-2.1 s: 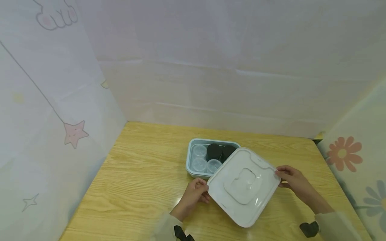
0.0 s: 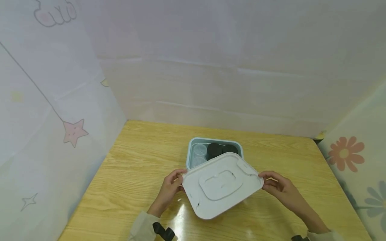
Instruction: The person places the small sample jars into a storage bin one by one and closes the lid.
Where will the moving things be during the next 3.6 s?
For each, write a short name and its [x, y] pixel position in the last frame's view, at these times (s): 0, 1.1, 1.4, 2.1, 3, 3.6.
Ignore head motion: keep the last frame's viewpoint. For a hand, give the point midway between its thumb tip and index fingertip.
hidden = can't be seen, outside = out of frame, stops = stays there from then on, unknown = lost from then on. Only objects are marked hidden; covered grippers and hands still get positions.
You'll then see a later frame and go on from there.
white plastic bin lid: [222, 185] [227, 178] [226, 175] [224, 176] [219, 167] [217, 157]
left hand: [189, 175] [192, 181] [193, 182] [194, 185] [192, 179] [192, 167]
right hand: [266, 182] [271, 174] [269, 168] [256, 157] [247, 149] [240, 141]

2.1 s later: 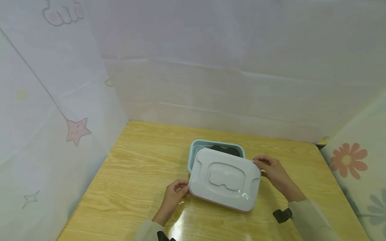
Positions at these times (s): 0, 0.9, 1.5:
white plastic bin lid: [225, 179] [220, 170] [219, 159]
left hand: [194, 187] [193, 181] [193, 169]
right hand: [258, 161] [249, 152] [242, 144]

